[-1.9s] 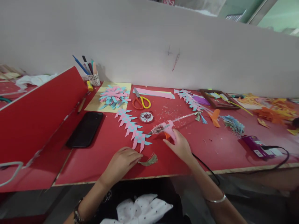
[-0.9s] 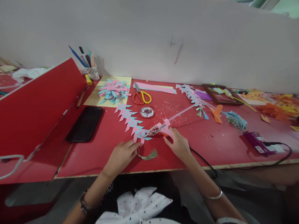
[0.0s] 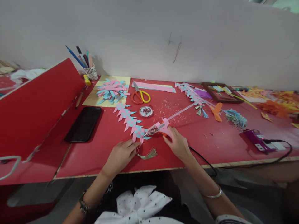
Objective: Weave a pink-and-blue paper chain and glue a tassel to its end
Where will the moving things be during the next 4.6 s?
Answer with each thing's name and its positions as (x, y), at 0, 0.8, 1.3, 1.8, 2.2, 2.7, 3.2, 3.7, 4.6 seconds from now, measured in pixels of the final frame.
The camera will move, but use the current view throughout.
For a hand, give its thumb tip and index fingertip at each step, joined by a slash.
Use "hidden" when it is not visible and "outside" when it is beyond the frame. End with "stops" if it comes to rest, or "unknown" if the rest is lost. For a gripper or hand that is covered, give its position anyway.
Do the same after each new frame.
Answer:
pink hot glue gun: (161, 128) (165, 125) (183, 108) (163, 126) (161, 127) (161, 128) (161, 128) (162, 128) (183, 113)
left hand: (133, 147)/(140, 144) (133, 148)/(140, 145) (136, 147)/(138, 149) (135, 148)/(139, 149) (138, 151)/(142, 152) (138, 151)/(142, 152) (138, 151)/(141, 152) (138, 151)/(141, 153) (141, 144)/(145, 146)
right hand: (165, 135)/(165, 128) (166, 134)/(169, 126) (180, 117)/(184, 114) (164, 136)/(167, 127) (164, 135)/(165, 127) (165, 136)/(166, 127) (165, 136)/(166, 128) (165, 136)/(166, 127) (182, 118)/(184, 116)

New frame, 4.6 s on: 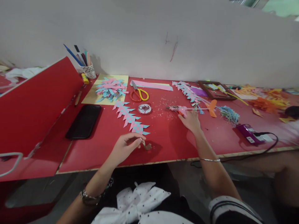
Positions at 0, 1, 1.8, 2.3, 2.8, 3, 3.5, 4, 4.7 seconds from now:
pale green-gold tassel: (148, 146) (145, 136) hidden hidden (152, 142) (149, 138) (148, 135) stops
left hand: (141, 139)/(144, 141) (142, 137)/(142, 132) (143, 135)/(140, 140) (141, 139)/(141, 140) (137, 139)/(139, 140) (139, 137)/(139, 139) (135, 138)/(138, 134) stops
right hand: (179, 115)/(181, 113) (148, 135)/(140, 135) (144, 138)/(140, 138) (144, 138)/(142, 141) (145, 140)/(142, 142) (144, 138)/(141, 139) (145, 134)/(143, 135) stops

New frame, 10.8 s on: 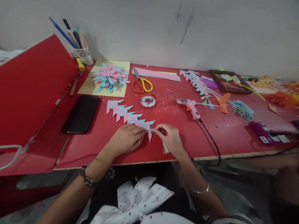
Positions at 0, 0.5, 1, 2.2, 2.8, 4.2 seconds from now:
left hand: (141, 136)/(147, 133) (141, 138)/(148, 132) (141, 139)/(147, 133) (143, 140)/(149, 132) (142, 135)/(147, 129) (96, 108)/(82, 94)
right hand: (155, 130)/(155, 132) (158, 127)/(160, 132) (150, 131)/(147, 132) (164, 124)/(163, 127) (160, 127)/(160, 129) (163, 126)/(163, 130)

